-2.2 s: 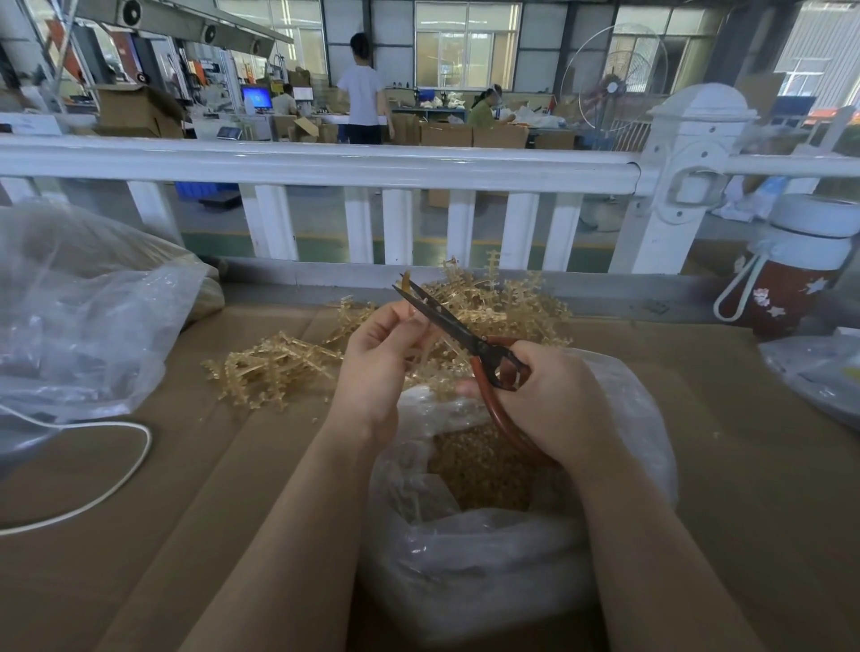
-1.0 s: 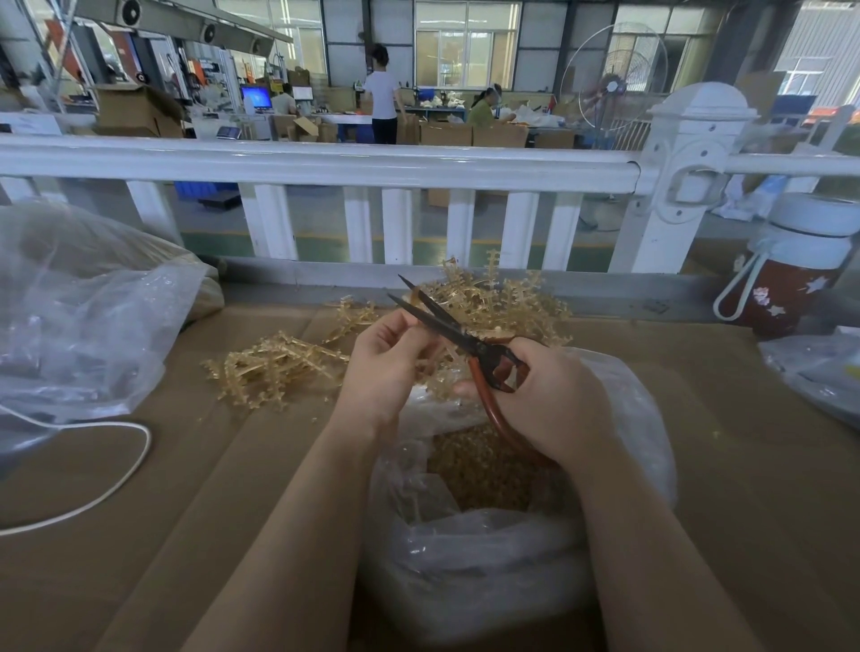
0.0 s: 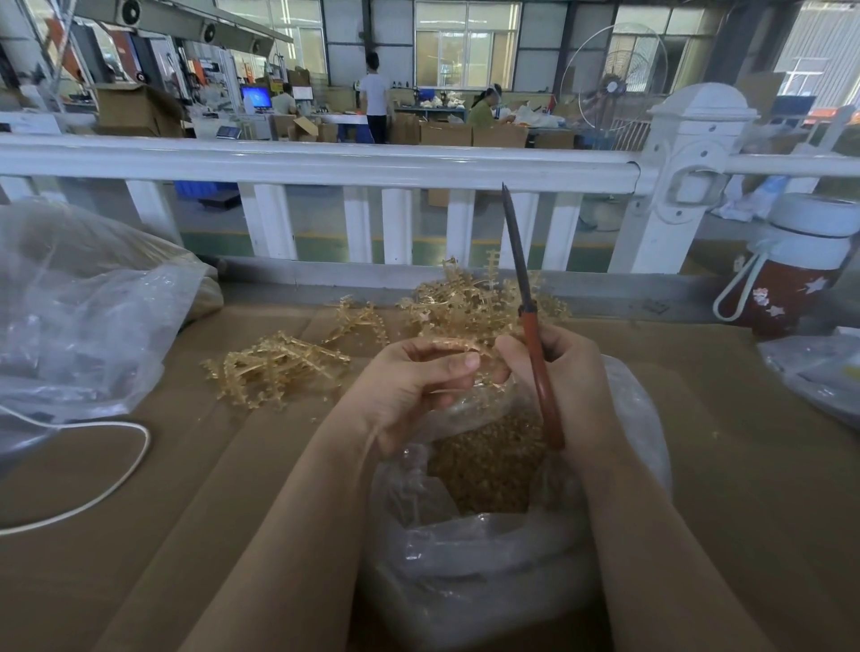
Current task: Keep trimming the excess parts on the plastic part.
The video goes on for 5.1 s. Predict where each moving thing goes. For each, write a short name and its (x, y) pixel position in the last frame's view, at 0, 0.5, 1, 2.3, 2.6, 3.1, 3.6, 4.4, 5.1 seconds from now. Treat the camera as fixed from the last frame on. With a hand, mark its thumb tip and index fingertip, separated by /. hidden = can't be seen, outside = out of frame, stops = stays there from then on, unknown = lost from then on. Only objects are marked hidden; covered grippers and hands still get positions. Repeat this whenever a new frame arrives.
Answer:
red-handled scissors: (528, 312) (513, 319) (501, 326) (491, 344) stops
amber branched plastic part: (481, 360) (478, 360) (462, 348) (426, 311) (422, 315) (422, 312) (429, 311) (426, 312) (432, 316)
left hand: (481, 366)/(475, 356) (473, 347)/(476, 349) (462, 345)/(459, 331) (434, 322)/(430, 309) (427, 321)/(419, 310) (429, 330)/(430, 316) (435, 332)/(443, 320) (434, 328)/(436, 317) (438, 336)/(443, 328)
right hand: (495, 337)/(495, 353) (481, 348)/(487, 351) (463, 352)/(480, 349) (463, 370)/(504, 361) (459, 377)/(498, 362) (462, 371)/(504, 363) (463, 370)/(504, 369) stops

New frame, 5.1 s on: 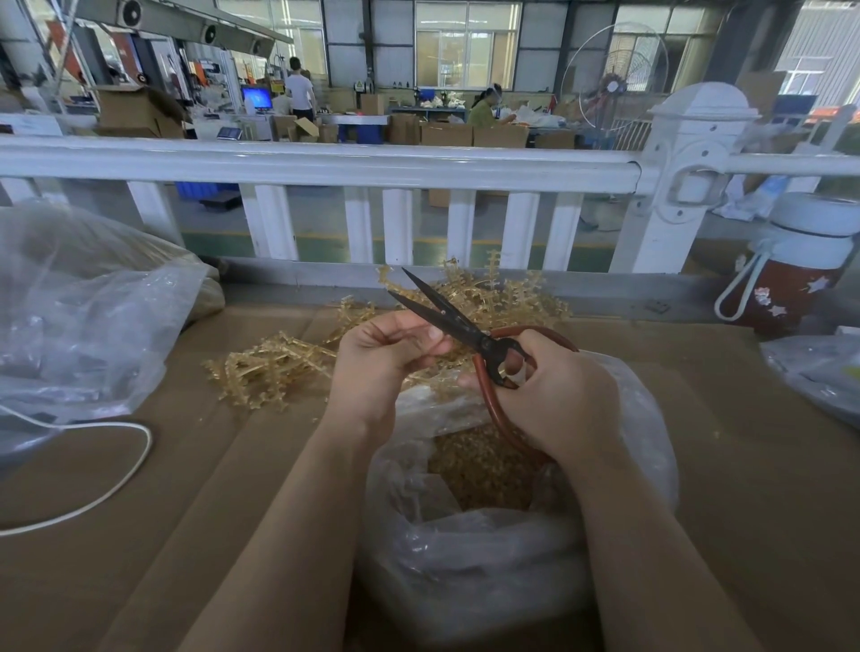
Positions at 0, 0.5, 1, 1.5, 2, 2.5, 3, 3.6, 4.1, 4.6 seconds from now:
red-handled scissors: (486, 345) (486, 345) (494, 330) (497, 325) (494, 328) (487, 344) stops
amber branched plastic part: (433, 316) (433, 317) (470, 360) (468, 354) (463, 350) (438, 311) stops
left hand: (439, 336)/(443, 328) (441, 334)/(443, 324) (477, 365)/(472, 354) (471, 342)/(471, 352) (458, 343)/(458, 346) (424, 323)/(437, 324) (422, 320)/(438, 321) (425, 317)/(441, 317) (426, 315)/(433, 320) (428, 321)/(437, 328)
right hand: (467, 370)/(505, 373) (464, 368)/(503, 373) (473, 361)/(480, 365) (475, 355)/(483, 360) (472, 354)/(480, 356) (454, 376)/(495, 362) (453, 376)/(493, 369) (453, 375)/(491, 366) (453, 374)/(499, 381) (460, 371)/(495, 369)

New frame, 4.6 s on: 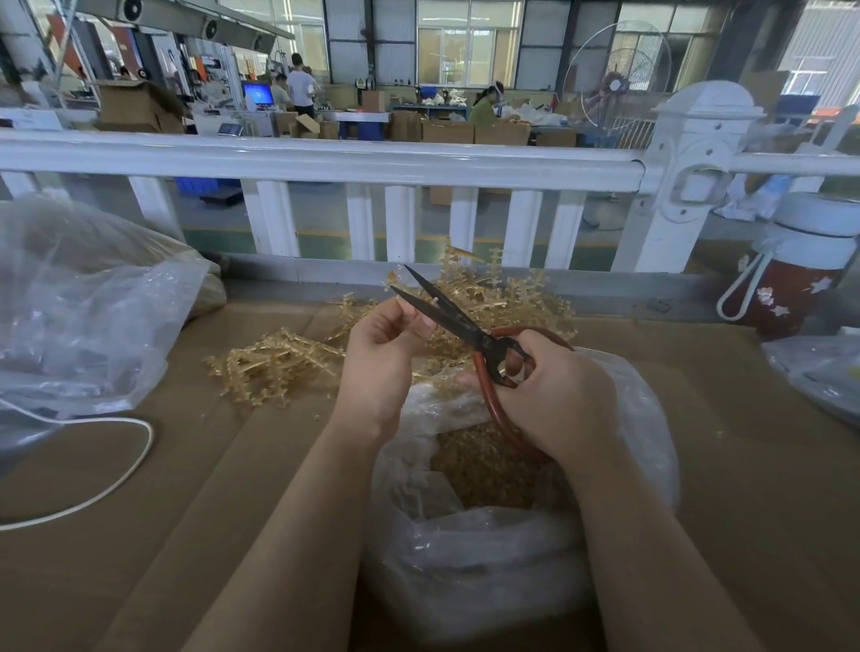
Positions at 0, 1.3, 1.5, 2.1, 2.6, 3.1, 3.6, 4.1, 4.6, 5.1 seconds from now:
red-handled scissors: (486, 345) (488, 336) (495, 323) (491, 327) (485, 338) (482, 345) stops
amber branched plastic part: (438, 309) (445, 330) (466, 360) (464, 353) (445, 326) (439, 325) (439, 324) (441, 329) stops
left hand: (431, 318)/(440, 325) (441, 332)/(440, 339) (462, 353)/(463, 352) (464, 343)/(460, 346) (432, 320)/(432, 326) (422, 334)/(431, 331) (427, 327)/(429, 330) (433, 332)/(440, 336) (432, 337)/(433, 326) (410, 314)/(428, 325)
right hand: (464, 368)/(498, 367) (460, 359)/(492, 372) (476, 349)/(490, 365) (478, 361)/(482, 363) (451, 375)/(486, 354) (453, 377)/(488, 358) (454, 373)/(486, 361) (452, 377)/(487, 366) stops

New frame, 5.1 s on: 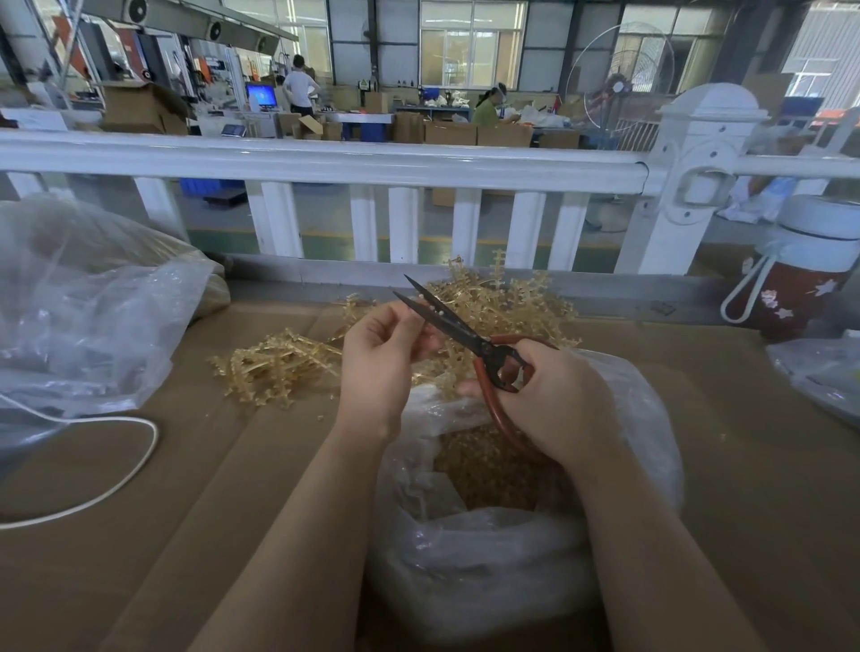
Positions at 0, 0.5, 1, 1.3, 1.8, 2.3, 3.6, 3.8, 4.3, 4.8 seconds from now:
left hand: (414, 316)/(431, 327) (411, 316)/(428, 322) (424, 315)/(445, 319) (430, 319)/(446, 330) (427, 318)/(442, 322) (425, 322)/(443, 331) (427, 318)/(445, 326) (427, 316)/(440, 327) (424, 315)/(442, 317) (430, 320)/(451, 323)

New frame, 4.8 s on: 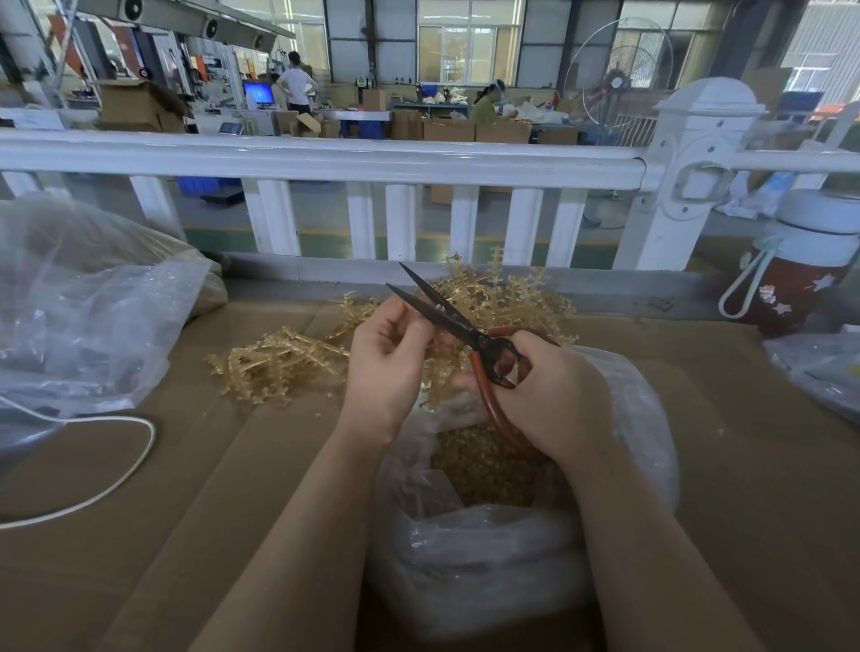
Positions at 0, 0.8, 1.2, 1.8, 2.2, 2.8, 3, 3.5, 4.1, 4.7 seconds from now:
red-handled scissors: (484, 344) (483, 344) (514, 314) (528, 308) (548, 302) (567, 298) (561, 298) (525, 311) (537, 306) (524, 307)
amber branched plastic part: (435, 344) (430, 344) (437, 351) (461, 356) (477, 364) (481, 357) (476, 358) (484, 382) (456, 336) (490, 350)
left hand: (427, 317)/(448, 320) (408, 307)/(424, 313) (395, 303)/(406, 300) (412, 308)/(425, 303) (449, 321)/(455, 315) (431, 363)/(447, 304) (426, 319)/(443, 311) (480, 421)/(486, 426) (441, 304)/(449, 305) (487, 334)/(477, 324)
right hand: (454, 374)/(488, 367) (449, 373)/(485, 373) (486, 335)/(502, 361) (490, 334)/(493, 339) (500, 327)/(502, 334) (519, 322)/(516, 331) (515, 326)/(512, 332) (486, 340)/(488, 343) (508, 318)/(506, 347) (488, 337)/(488, 346)

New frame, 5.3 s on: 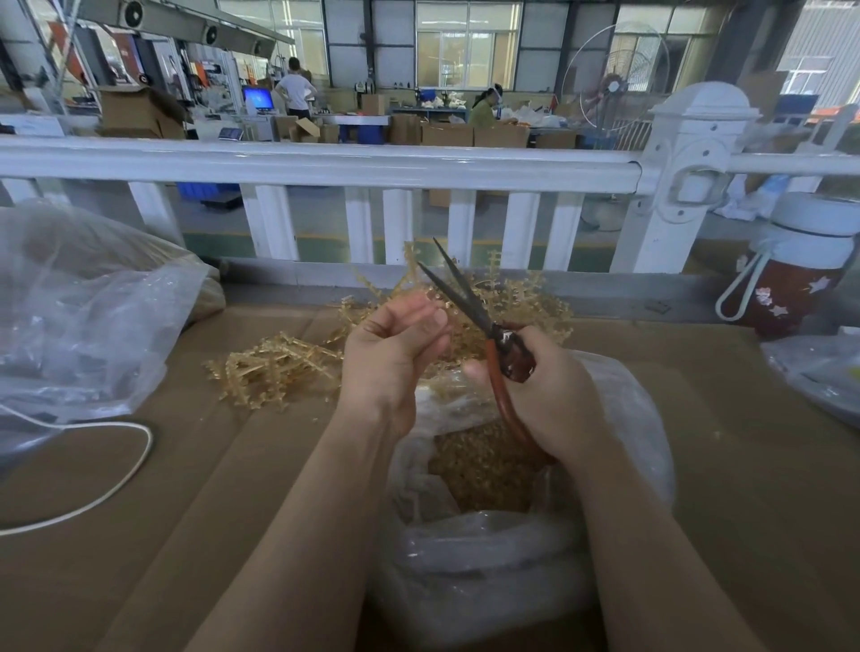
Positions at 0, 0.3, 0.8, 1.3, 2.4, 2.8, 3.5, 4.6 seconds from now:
red-handled scissors: (496, 335) (488, 343) (485, 347) (482, 349) (484, 346) (484, 343) (484, 343) (491, 339)
amber branched plastic part: (411, 296) (395, 285) (393, 287) (394, 292) (409, 297) (420, 305) (426, 307) (426, 315)
left hand: (446, 319)/(431, 299) (436, 318)/(428, 297) (433, 320)/(426, 297) (424, 326)/(419, 303) (428, 315)/(437, 309) (436, 323)/(441, 322) (444, 324)/(443, 317) (427, 323)/(433, 313)
right hand: (459, 364)/(488, 349) (455, 375)/(491, 361) (454, 377)/(493, 376) (455, 380)/(487, 369) (455, 374)/(494, 372) (457, 371)/(495, 363) (455, 374)/(499, 375) (459, 364)/(496, 377)

